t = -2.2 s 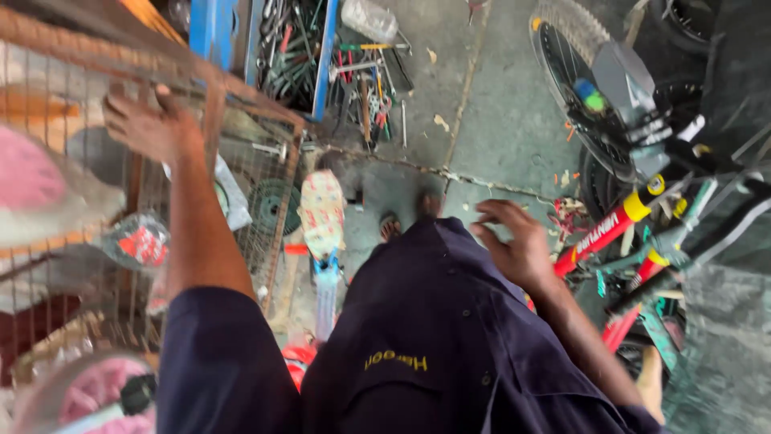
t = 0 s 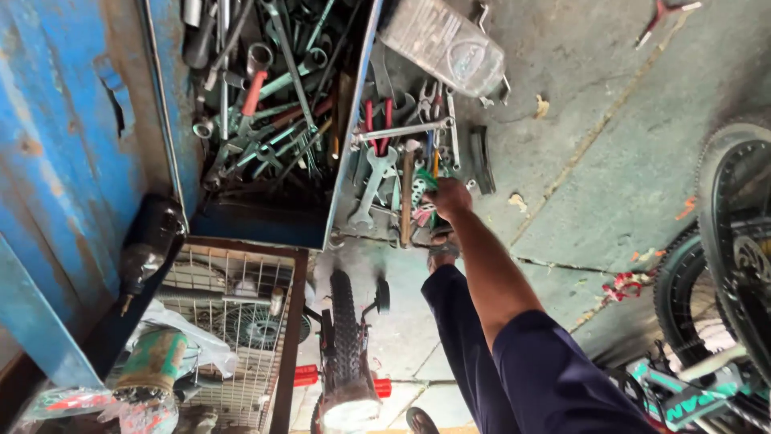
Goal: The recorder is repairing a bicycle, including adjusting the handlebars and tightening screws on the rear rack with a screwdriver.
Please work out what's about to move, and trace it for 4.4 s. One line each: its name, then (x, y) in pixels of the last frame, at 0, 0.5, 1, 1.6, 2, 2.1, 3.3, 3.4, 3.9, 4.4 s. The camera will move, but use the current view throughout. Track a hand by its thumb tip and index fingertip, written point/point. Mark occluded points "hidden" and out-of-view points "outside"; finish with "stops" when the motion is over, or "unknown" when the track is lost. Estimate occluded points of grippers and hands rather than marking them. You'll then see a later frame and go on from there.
green-handled screwdriver with yellow shaft: (430, 183) (512, 315) outside outside outside outside outside outside outside outside
red and steel slip-joint pliers with dark grips: (425, 213) (437, 279) outside outside outside outside outside outside outside outside
right hand: (421, 196)/(432, 184) (469, 305)/(474, 288) outside outside outside outside outside outside outside outside

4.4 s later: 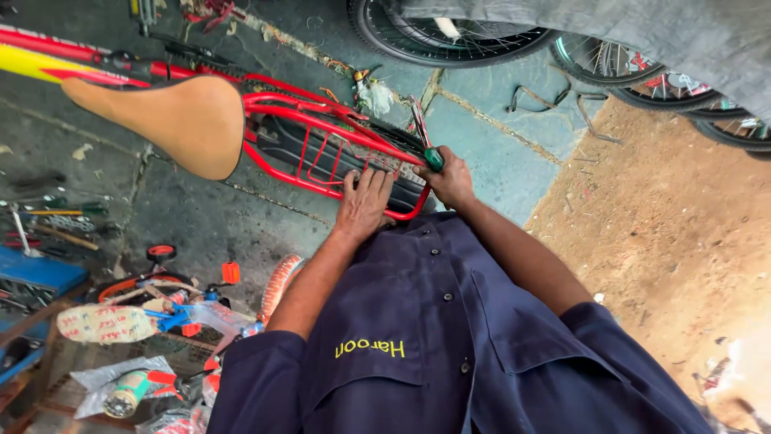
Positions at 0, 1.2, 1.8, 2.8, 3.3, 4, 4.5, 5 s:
green-handled screwdriver with yellow shaft: (435, 162) (415, 176) (414, 168) (412, 175) (410, 172) (412, 172) (454, 164) (459, 150)
red and steel slip-joint pliers with dark grips: (424, 136) (389, 154) (397, 142) (386, 155) (387, 153) (392, 147) (386, 155) (388, 154)
left hand: (393, 224)/(391, 173) (393, 217)/(392, 189) (391, 211)/(390, 181) (390, 186)/(389, 181) (383, 187)/(389, 183) (383, 184)/(385, 177) (383, 184)/(388, 176) (386, 180)/(391, 170)
right hand: (415, 169)/(433, 158) (404, 181)/(409, 165) (404, 173)/(413, 163) (404, 183)/(410, 166) (402, 185)/(410, 166) (400, 179)/(409, 164) (413, 169)/(412, 153) (412, 159)/(414, 147)

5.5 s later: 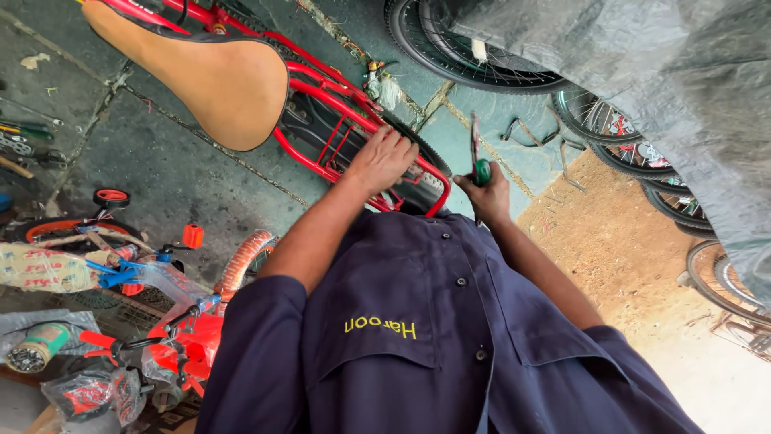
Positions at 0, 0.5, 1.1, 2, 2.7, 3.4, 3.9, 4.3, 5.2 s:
green-handled screwdriver with yellow shaft: (482, 176) (499, 191) (508, 171) (502, 178) (488, 211) (520, 188) (512, 178) (475, 165) (314, 143)
red and steel slip-joint pliers with dark grips: (475, 154) (490, 172) (493, 152) (487, 160) (477, 188) (357, 212) (364, 191) (348, 175) (361, 172)
left hand: (400, 175)/(413, 146) (356, 154)/(345, 133) (351, 159)/(335, 141) (349, 162)/(332, 155) (347, 169)/(334, 157) (370, 196)/(359, 197) (396, 174)/(396, 152) (392, 165)/(397, 160) (336, 127)/(354, 119)
right hand: (454, 180)/(476, 178) (478, 193)/(500, 195) (490, 179)/(508, 170) (483, 188)/(502, 180) (462, 214)/(480, 212) (527, 195)/(524, 176) (524, 213)/(523, 192) (480, 207)/(483, 195) (384, 208)/(378, 170)

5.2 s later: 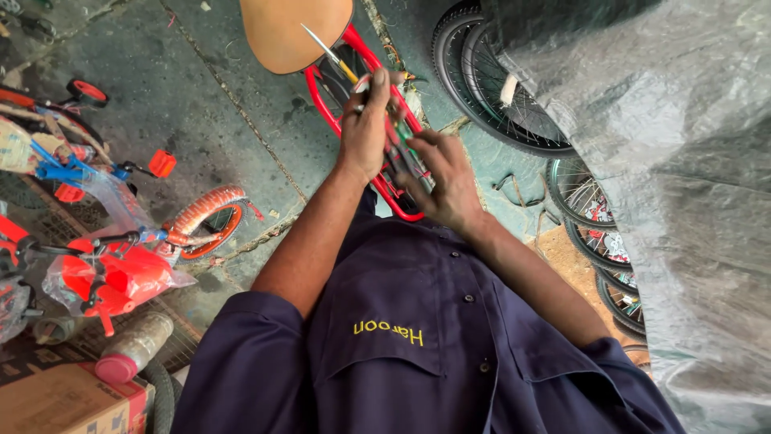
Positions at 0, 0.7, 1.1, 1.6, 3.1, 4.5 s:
green-handled screwdriver with yellow shaft: (358, 83) (419, 133) (413, 105) (357, 106) (375, 128) (374, 130)
red and steel slip-joint pliers with dark grips: (388, 135) (434, 138) (471, 105) (485, 172) (503, 135) (442, 123)
left hand: (384, 78)/(400, 82) (454, 135)/(434, 122) (457, 128)/(453, 124) (409, 117)/(401, 110) (416, 163)/(405, 142) (423, 170)/(407, 146)
right hand: (398, 177)/(410, 134) (447, 163)/(448, 156) (477, 145)/(484, 136) (486, 197)/(488, 189) (523, 141)/(529, 135) (464, 120)/(474, 107)

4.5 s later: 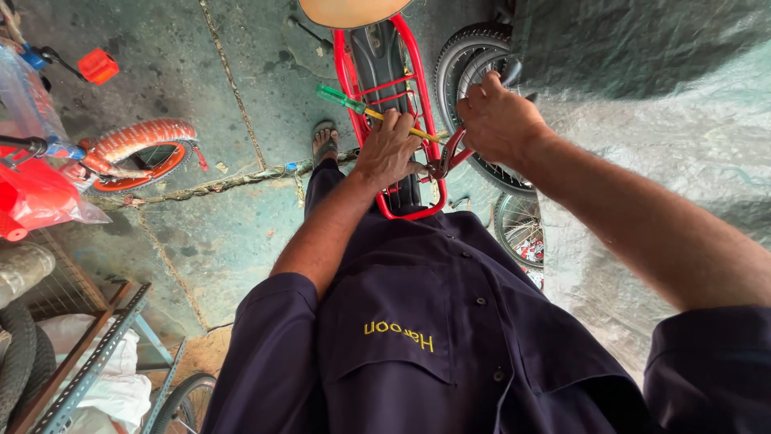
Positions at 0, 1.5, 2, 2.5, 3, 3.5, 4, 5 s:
green-handled screwdriver with yellow shaft: (383, 118) (415, 93) (467, 104) (466, 215) (454, 189) (468, 172) (471, 145) (438, 189)
red and steel slip-joint pliers with dark grips: (463, 136) (420, 115) (486, 129) (409, 164) (405, 148) (372, 184) (377, 187) (369, 187)
left hand: (420, 174)/(411, 145) (455, 112)/(450, 101) (498, 141)/(492, 142) (416, 175)/(407, 161) (416, 153)/(403, 145) (414, 188)/(398, 141) (419, 184)/(397, 145) (410, 174)/(389, 162)
right hand: (486, 141)/(498, 132) (442, 189)/(442, 159) (460, 171)/(462, 165) (473, 232)/(474, 228) (461, 200)/(461, 194) (476, 180)/(477, 172) (478, 152)/(487, 135) (429, 197)/(436, 199)

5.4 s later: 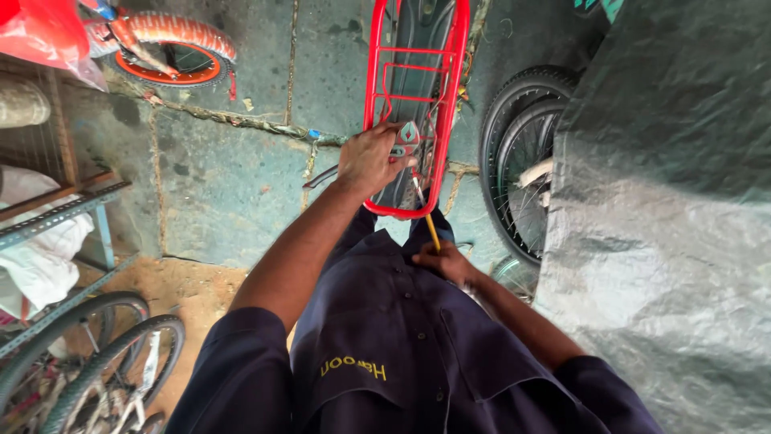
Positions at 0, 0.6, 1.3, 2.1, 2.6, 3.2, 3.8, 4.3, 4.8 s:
green-handled screwdriver with yellow shaft: (432, 231) (510, 204) (457, 235) (489, 212) (514, 152) (498, 197) (438, 241) (457, 240) (503, 245)
left hand: (414, 161)/(402, 130) (408, 163)/(401, 133) (421, 163)/(412, 126) (423, 162)/(412, 126) (424, 160)/(413, 134) (418, 161)/(411, 126) (413, 184)/(410, 125) (415, 179)/(409, 124) (412, 174)/(414, 126)
right hand: (414, 257)/(426, 267) (515, 225)/(517, 216) (458, 265)/(463, 253) (510, 227)/(500, 212) (515, 160)/(538, 146) (491, 202)/(504, 203) (433, 250)/(429, 266) (459, 245)/(456, 213) (516, 285)/(517, 264)

